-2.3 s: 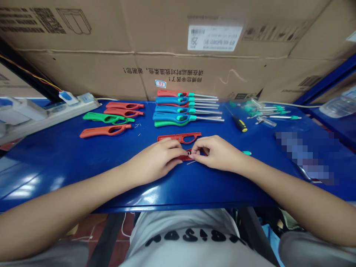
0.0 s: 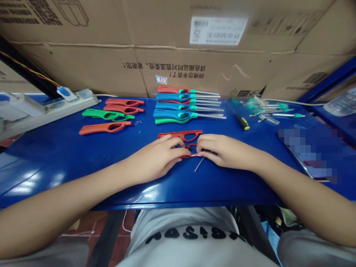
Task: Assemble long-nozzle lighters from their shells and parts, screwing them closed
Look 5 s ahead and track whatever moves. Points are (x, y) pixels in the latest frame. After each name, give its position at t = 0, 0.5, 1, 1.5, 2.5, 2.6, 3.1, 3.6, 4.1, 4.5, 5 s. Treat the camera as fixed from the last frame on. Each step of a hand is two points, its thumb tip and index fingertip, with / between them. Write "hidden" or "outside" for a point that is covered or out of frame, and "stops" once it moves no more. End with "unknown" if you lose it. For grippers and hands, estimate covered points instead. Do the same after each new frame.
right hand: (199, 154)/(200, 157) (200, 153)/(201, 157) (202, 157)/(199, 157) (200, 156)/(199, 157) (201, 158)/(200, 159) (201, 156)/(198, 157) (200, 156)/(198, 157) (200, 156)/(199, 158) (207, 147)/(201, 147) (245, 114)/(244, 103) (252, 118)/(250, 111)

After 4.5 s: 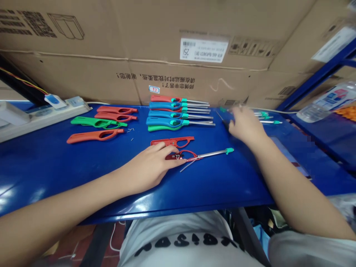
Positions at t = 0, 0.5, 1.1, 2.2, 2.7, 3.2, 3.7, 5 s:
green plastic trigger: hidden hidden hidden (212, 142) (207, 143) (202, 139) (202, 138) (185, 154)
left hand: (168, 164)/(189, 161) (173, 162)/(185, 159) (174, 163)/(184, 159) (175, 162)/(184, 159) (175, 162)/(183, 158) (175, 162)/(184, 158) (175, 162)/(184, 158) (172, 163)/(179, 157)
right hand: (231, 121)/(230, 111) (239, 125)/(237, 119) (236, 120)/(236, 118) (208, 145)/(207, 142) (207, 147)/(206, 143) (206, 138)/(210, 143) (202, 136)/(203, 139) (193, 155)/(193, 156)

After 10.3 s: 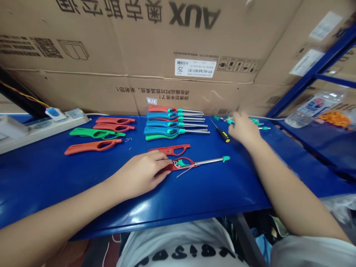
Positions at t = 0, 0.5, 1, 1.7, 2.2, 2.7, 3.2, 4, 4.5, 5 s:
red lighter shell half with metal nozzle: (176, 166) (175, 165) (176, 164) (163, 167) stops
clear plastic gas tank: hidden hidden (215, 132) (181, 165) (180, 171) (180, 172) (180, 170) (181, 167) stops
left hand: (169, 170)/(173, 167) (166, 169)/(169, 166) (172, 170)/(175, 159) (176, 171)/(181, 171) (180, 175)/(186, 173) (180, 177)/(183, 176) (180, 176)/(182, 176) (179, 174)/(180, 171) (177, 173)/(179, 170) (178, 171)/(179, 168)

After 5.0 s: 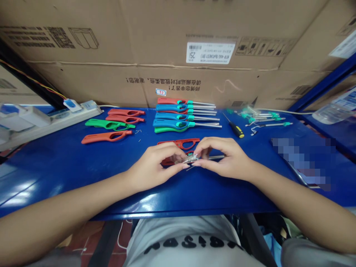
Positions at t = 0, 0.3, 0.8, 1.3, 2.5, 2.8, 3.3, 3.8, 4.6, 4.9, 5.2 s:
clear plastic gas tank: (190, 160) (190, 160) (187, 158) (188, 158) (188, 159) (188, 158) (189, 158) (189, 157) (186, 150) stops
left hand: (188, 165)/(188, 162) (189, 167)/(189, 162) (187, 164)/(186, 159) (187, 164)/(186, 159) (187, 165)/(186, 161) (187, 165)/(186, 161) (188, 164)/(188, 163) (189, 164)/(188, 164) (184, 157)/(186, 154) (184, 158)/(186, 156) (184, 159)/(183, 159)
right hand: (195, 165)/(197, 159) (198, 165)/(196, 160) (196, 162)/(194, 161) (197, 163)/(196, 164) (197, 165)/(199, 167) (196, 160)/(198, 163) (198, 158)/(200, 162) (200, 159)/(200, 163) (200, 168)/(193, 163) (196, 167)/(194, 168) (193, 160)/(195, 159)

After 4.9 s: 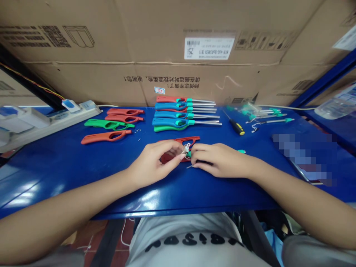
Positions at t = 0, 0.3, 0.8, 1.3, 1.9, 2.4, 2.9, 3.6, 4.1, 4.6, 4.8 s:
right hand: (196, 165)/(194, 167) (193, 159)/(195, 157) (192, 151)/(191, 151) (193, 151)/(194, 154) (193, 152)/(195, 154) (192, 152)/(194, 155) (192, 154)/(193, 156) (190, 148)/(195, 152) stops

